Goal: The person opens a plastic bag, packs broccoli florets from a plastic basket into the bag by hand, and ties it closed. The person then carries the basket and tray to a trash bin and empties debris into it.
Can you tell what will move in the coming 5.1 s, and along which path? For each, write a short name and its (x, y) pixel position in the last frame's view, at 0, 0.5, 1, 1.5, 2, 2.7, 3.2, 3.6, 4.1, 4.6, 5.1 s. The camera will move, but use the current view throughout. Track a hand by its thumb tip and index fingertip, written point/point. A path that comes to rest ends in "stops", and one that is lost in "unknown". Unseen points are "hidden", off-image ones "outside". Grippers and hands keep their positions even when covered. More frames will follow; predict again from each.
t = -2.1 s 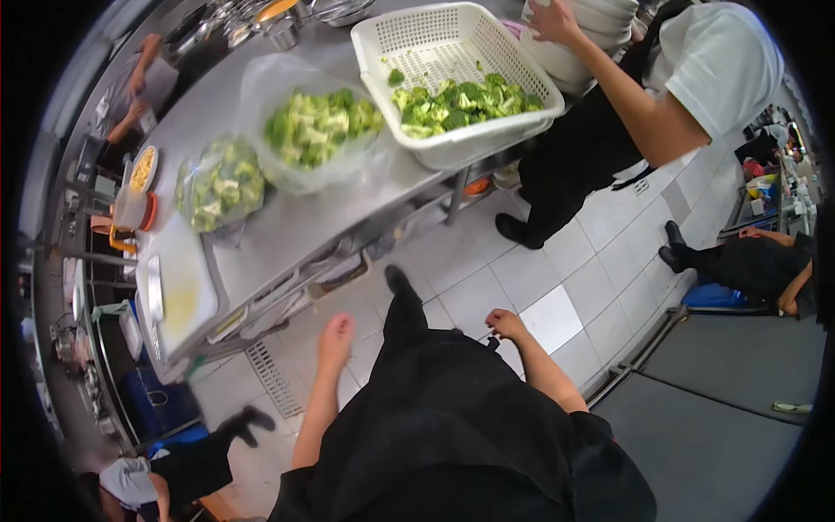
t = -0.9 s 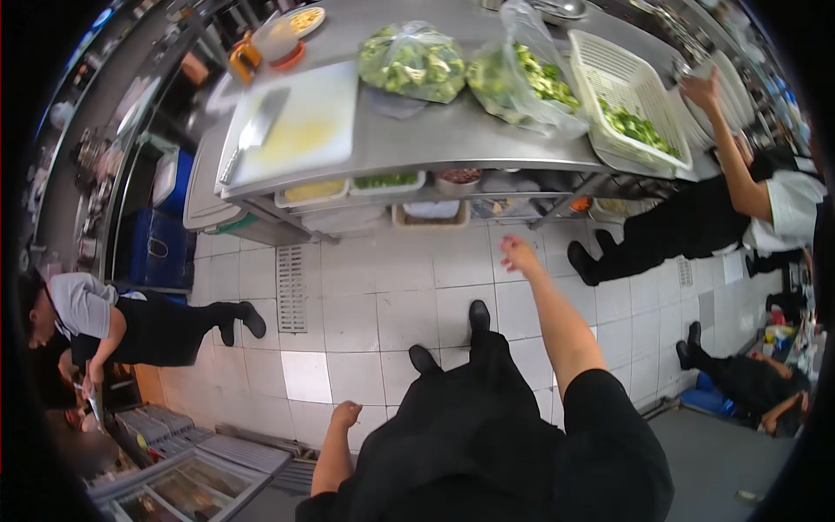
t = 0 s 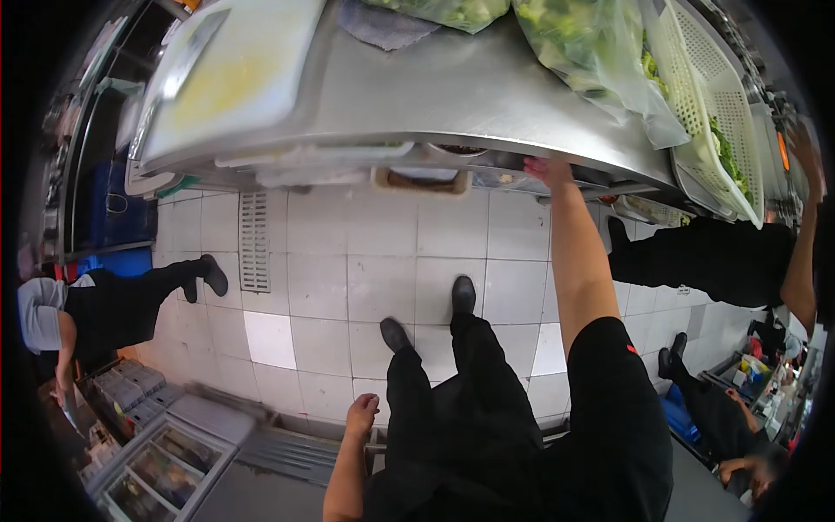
left hand: (377, 395)/(376, 394) (372, 402)/(370, 404) (338, 386)/(333, 382) (370, 411)/(363, 402) (377, 449)/(367, 441) (378, 447)/(369, 439) (371, 451)/(362, 444) stops
right hand: (547, 140)/(540, 143) (554, 123)/(541, 121) (500, 377)/(500, 383) (513, 449)/(512, 445) (507, 477)/(507, 474) (513, 462)/(513, 457) (503, 478)/(503, 471) (506, 464)/(506, 458) (507, 462)/(506, 457) (503, 477)/(503, 470) (504, 476)/(505, 471)

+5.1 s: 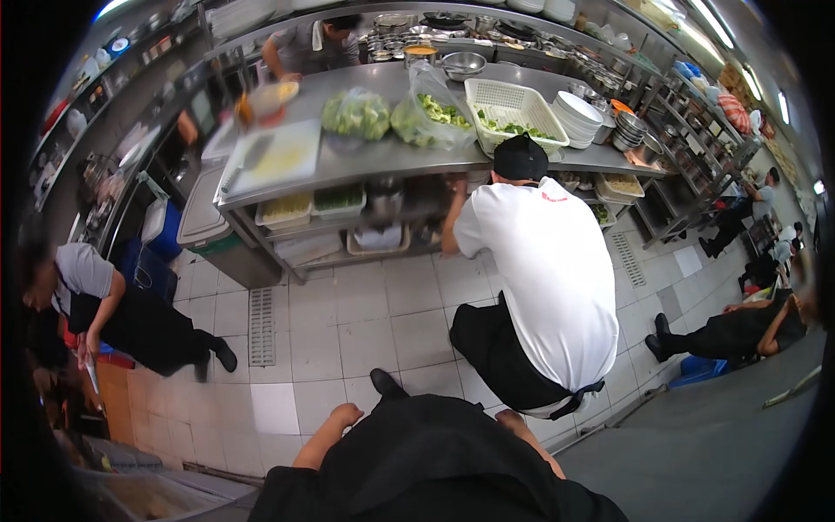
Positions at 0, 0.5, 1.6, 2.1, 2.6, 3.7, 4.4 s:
left hand: (364, 407)/(358, 409) (366, 413)/(356, 414) (380, 398)/(375, 400) (370, 401)/(363, 401) (365, 408)/(361, 406) (371, 410)/(363, 409) (373, 408)/(365, 407)

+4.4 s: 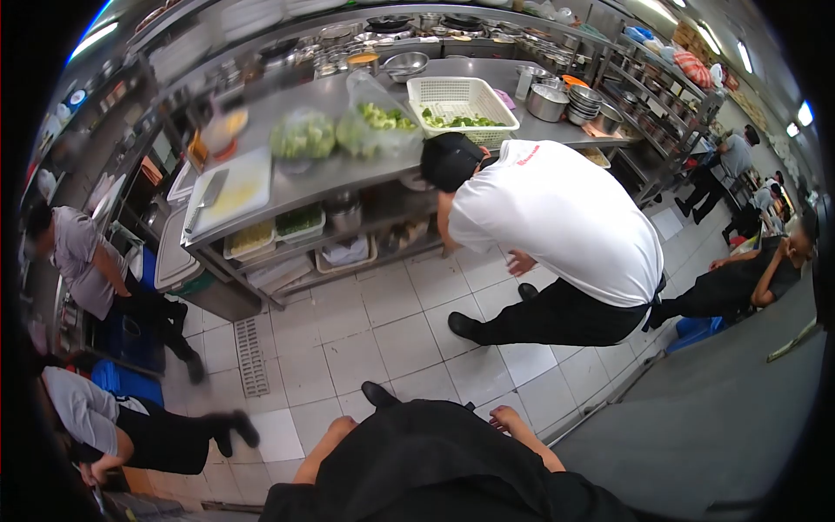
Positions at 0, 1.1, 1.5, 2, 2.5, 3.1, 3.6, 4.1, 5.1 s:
clear plastic bag of broccoli: (376, 125) (376, 125) (376, 125) (379, 116) (367, 78) (369, 90) (374, 78) (372, 88) (371, 111)
left hand: (361, 423)/(354, 423) (368, 234)/(366, 238) (369, 76)/(367, 77) (362, 98)/(353, 97) (338, 68)/(337, 72) (339, 92)/(336, 93) (394, 86)/(390, 82) (394, 100)/(393, 96) (342, 82)/(340, 88)
right hand: (489, 408)/(489, 410) (461, 307)/(464, 312) (428, 155)/(429, 159) (395, 111)/(396, 113) (400, 76)/(398, 76) (402, 92)/(401, 93) (424, 109)/(422, 106) (429, 123)/(423, 112) (366, 85)/(363, 80)

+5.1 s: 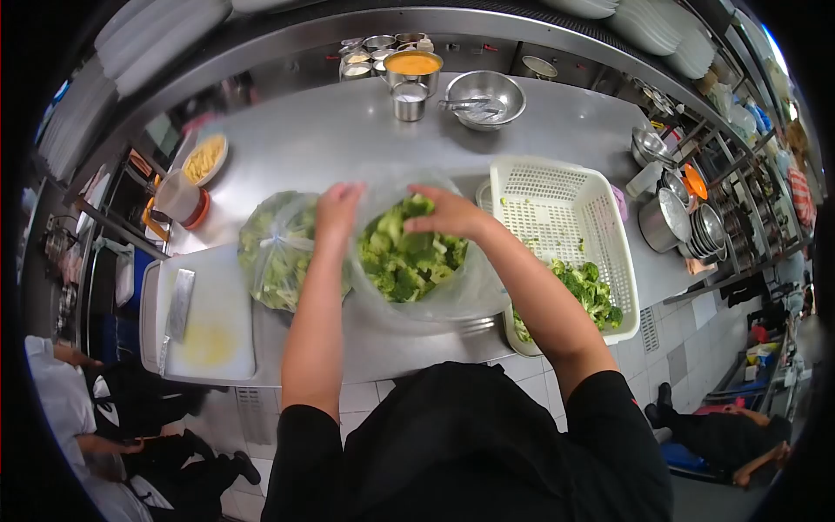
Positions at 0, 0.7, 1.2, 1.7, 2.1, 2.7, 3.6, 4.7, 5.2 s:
clear plastic bag of broccoli: (417, 251) (402, 239) (402, 239) (402, 239) (402, 239) (402, 239) (414, 229) (422, 246) (422, 246)
large handful of broccoli florets: (581, 284) (577, 291) (564, 286) (576, 272) (563, 198) (414, 224) hidden hidden hidden
few broccoli florets: hidden hidden hidden hidden hidden (516, 213) (516, 213) (537, 215) (555, 230)
left hand: (361, 182)/(358, 185) (568, 311)/(569, 269) (569, 303)/(566, 249) (582, 284)/(581, 238) (565, 229)/(564, 152) (411, 253)/(399, 195) (367, 154)/(355, 161) (417, 227)/(408, 198) (513, 331)/(527, 301)
right hand: (414, 224)/(409, 189) (598, 282)/(610, 270) (578, 260)/(583, 253) (590, 250)/(590, 243) (576, 178)/(573, 156) (414, 224)/(420, 198) (477, 240)/(475, 244) (538, 218)/(536, 208) (551, 227)/(549, 212)

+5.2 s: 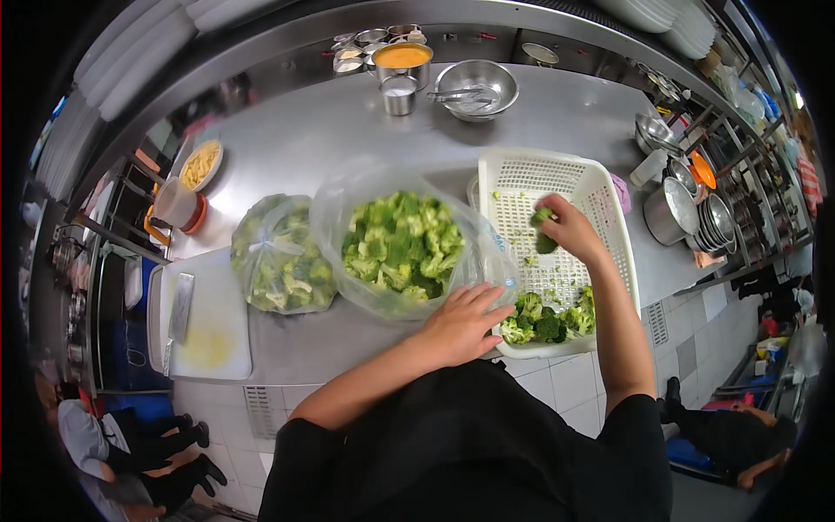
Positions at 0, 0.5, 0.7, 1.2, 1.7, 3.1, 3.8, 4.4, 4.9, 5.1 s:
handful of broccoli florets: (543, 321) (543, 321) (543, 321) (554, 311) (562, 297) hidden hidden hidden hidden hidden
small handful of broccoli florets: hidden hidden hidden hidden hidden (593, 309) (592, 303) (505, 235) hidden hidden
left hand: (496, 337)/(510, 305) (501, 320)/(509, 291) (540, 338)/(565, 309) (527, 323)/(547, 275) (550, 302)/(557, 258) (392, 255)/(385, 197) (535, 326)/(542, 324) (423, 250)/(422, 233) (442, 244)/(423, 216) (437, 245)/(419, 211)
right hand: (540, 223)/(538, 207) (524, 211)/(523, 177) (583, 300)/(576, 261) (563, 335)/(569, 289) (565, 316)/(565, 286) (532, 224)/(530, 189) (596, 308)/(592, 286) (505, 247)/(491, 204) (524, 292)/(524, 281) (517, 332)/(516, 321)

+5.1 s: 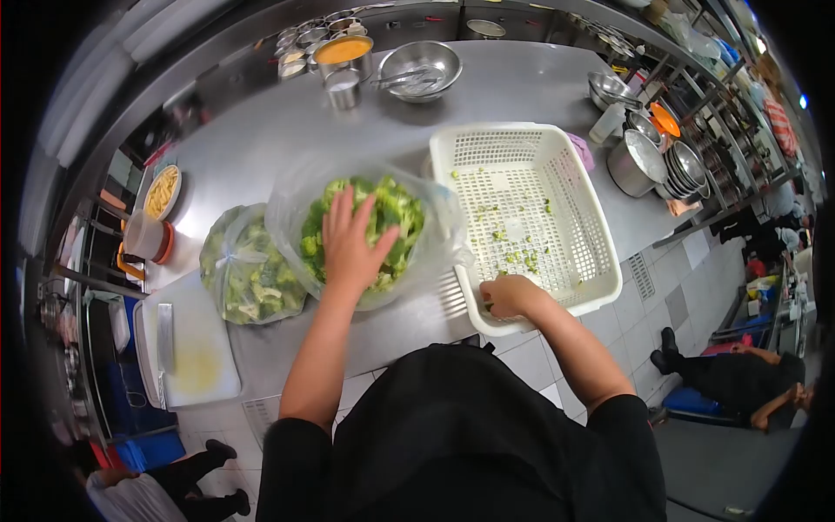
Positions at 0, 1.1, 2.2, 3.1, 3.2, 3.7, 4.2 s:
clear plastic bag of broccoli: (365, 231) (350, 232) (354, 294) (367, 293) (367, 293) (373, 282) (373, 281)
left hand: (391, 228)/(369, 198) (250, 152)/(255, 168) (346, 255)/(330, 226) (335, 263)/(323, 237) (336, 262)/(326, 236) (321, 303)/(326, 311) (318, 311)/(323, 316)
right hand: (492, 304)/(489, 293) (458, 164)/(441, 171) (348, 223)/(348, 198) (322, 203)/(340, 237) (324, 197)/(337, 235) (363, 210)/(379, 207) (372, 201)/(387, 201)

